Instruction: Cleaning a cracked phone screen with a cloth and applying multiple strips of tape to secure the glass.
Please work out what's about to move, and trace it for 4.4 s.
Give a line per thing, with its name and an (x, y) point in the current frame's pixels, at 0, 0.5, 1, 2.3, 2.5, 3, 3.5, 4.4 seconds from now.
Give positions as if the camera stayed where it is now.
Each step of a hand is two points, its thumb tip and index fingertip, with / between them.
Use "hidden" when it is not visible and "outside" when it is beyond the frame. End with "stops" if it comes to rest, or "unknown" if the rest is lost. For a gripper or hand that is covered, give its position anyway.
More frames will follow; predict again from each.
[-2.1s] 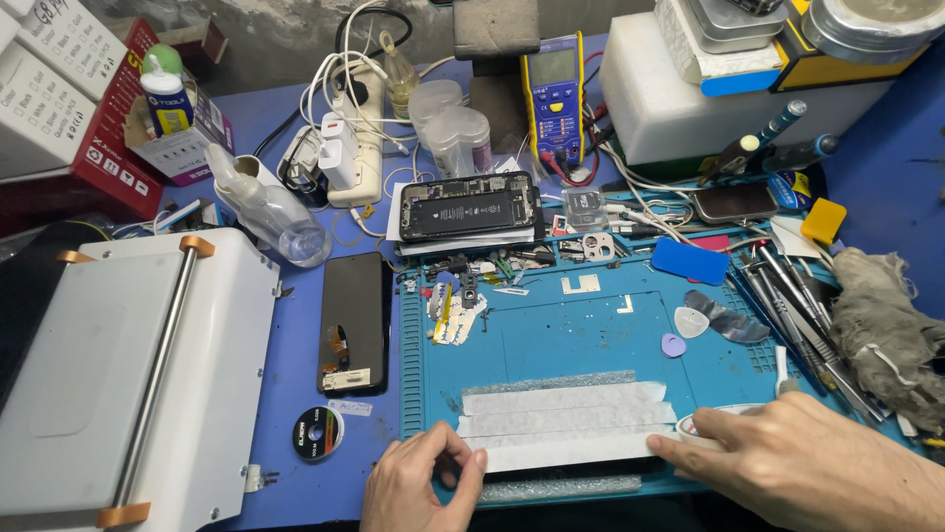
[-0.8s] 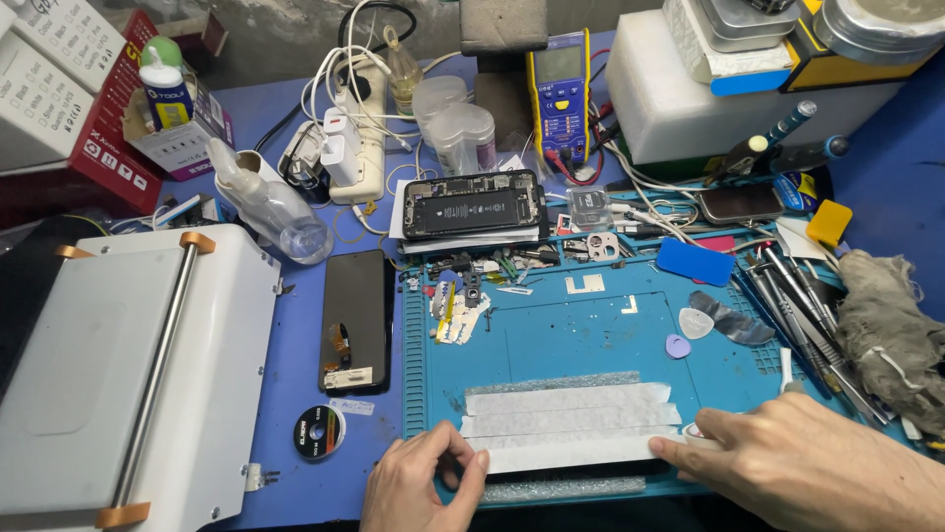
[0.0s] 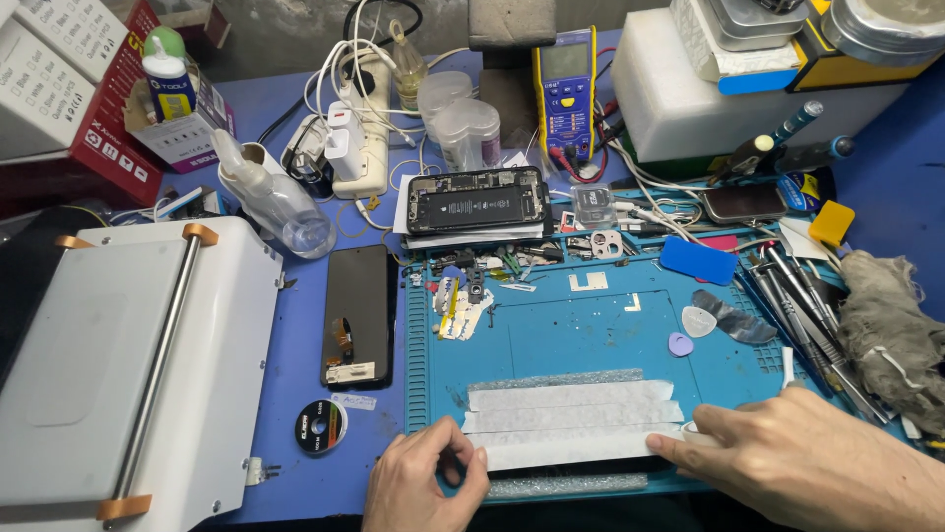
roll of white tape: (700, 430) (701, 431) (701, 428) (723, 443) (723, 444) (716, 447) stops
left hand: (479, 456)/(460, 472) (479, 457)/(461, 474) (475, 455)/(459, 470) (462, 469)/(452, 481) stops
right hand: (720, 458)/(652, 429) (721, 459)/(654, 430) (726, 462)/(655, 433) (739, 489)/(668, 456) (740, 490)/(669, 455) (730, 490)/(662, 455) stops

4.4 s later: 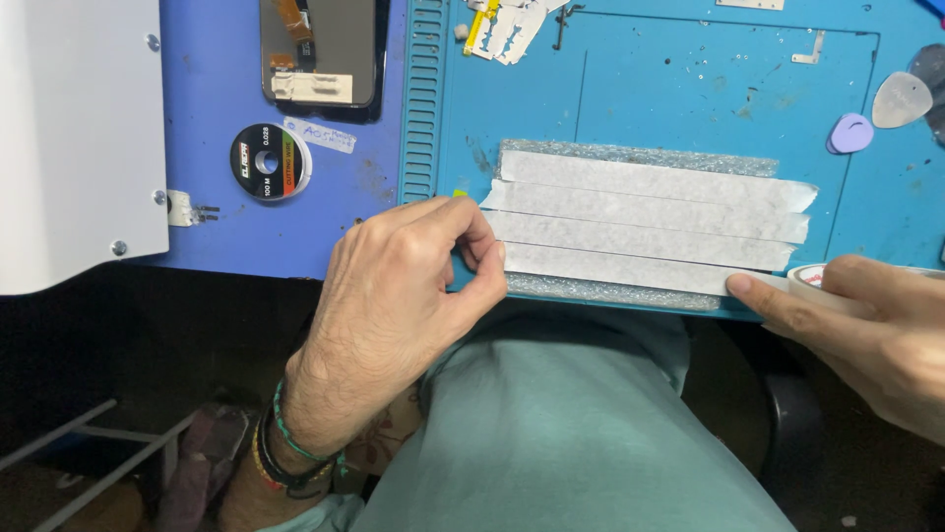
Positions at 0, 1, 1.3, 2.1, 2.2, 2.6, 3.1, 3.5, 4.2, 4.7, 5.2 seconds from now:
roll of white tape: (812, 278) (781, 273) hidden hidden hidden hidden hidden hidden hidden hidden hidden
left hand: (485, 250)/(465, 263) (486, 249)/(474, 261) (478, 244)/(463, 255) (570, 325)/(563, 238) (565, 328)/(552, 241) (702, 318)/(728, 279) (546, 319)/(561, 256) (647, 312)/(675, 286) (764, 409)/(768, 277) (765, 392)/(786, 272) (772, 396)/(792, 274)
right hand: (804, 324)/(734, 271) (787, 315)/(733, 271) (760, 296)/(742, 287) (775, 290)/(763, 285) (767, 288)/(767, 287) (774, 288)/(769, 288) (779, 291)/(776, 290) (774, 287)/(777, 291) (776, 298)/(800, 284) (769, 295)/(779, 267) (782, 300)/(817, 279)

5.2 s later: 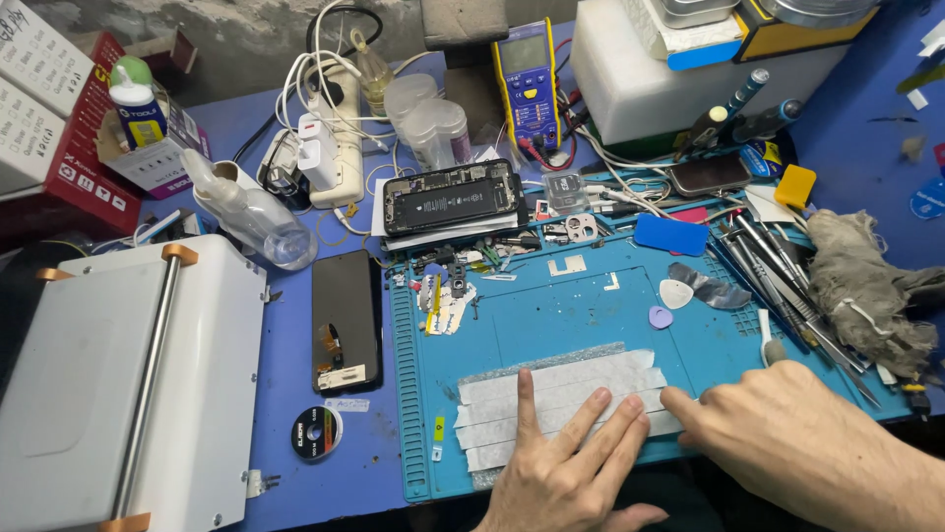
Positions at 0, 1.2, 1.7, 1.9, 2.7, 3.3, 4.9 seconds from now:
roll of white tape: hidden (730, 395) (719, 418) (723, 426) (745, 421) (763, 418) hidden
left hand: (671, 514)/(647, 420) (661, 429)/(646, 402) (627, 475)/(592, 423) (610, 457)/(586, 428) (666, 413)/(663, 413) (664, 413)/(658, 418) outside
right hand: (693, 441)/(703, 418) (706, 436)/(705, 428) (696, 446)/(705, 397) (691, 455)/(705, 403) (685, 424)/(741, 430) (689, 413)/(719, 439) unknown

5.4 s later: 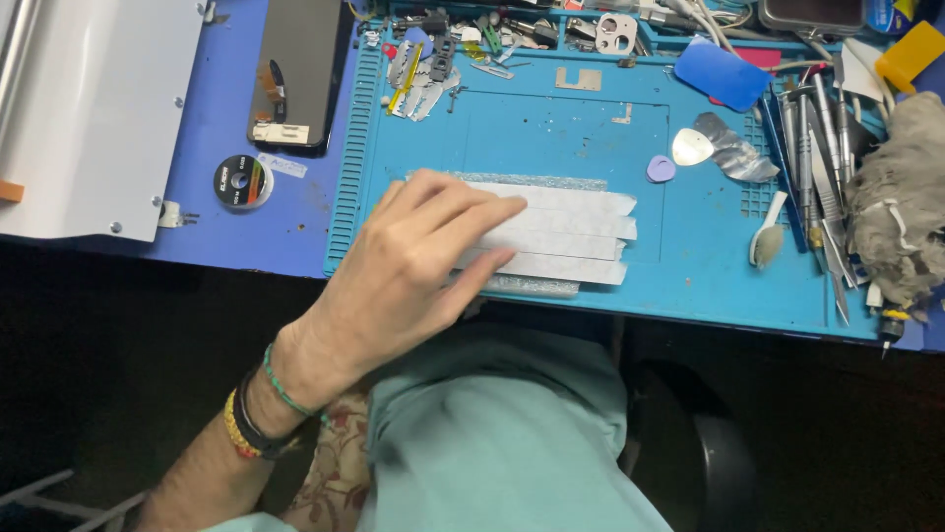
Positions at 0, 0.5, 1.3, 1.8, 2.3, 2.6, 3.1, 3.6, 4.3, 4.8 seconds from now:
tape-covered phone screen: (534, 235) (538, 239) (524, 230) (378, 96) (462, 170) (496, 199) (518, 265) (519, 272) (511, 275) (503, 279)
left hand: (513, 255)/(519, 208) (554, 272)/(541, 200) (556, 239)/(529, 195) (300, 95)/(398, 32) (455, 110)/(463, 71) (470, 127)/(478, 93) (542, 209)/(573, 198) (549, 229)/(563, 202) (542, 215)/(566, 203) (526, 212)/(553, 202)

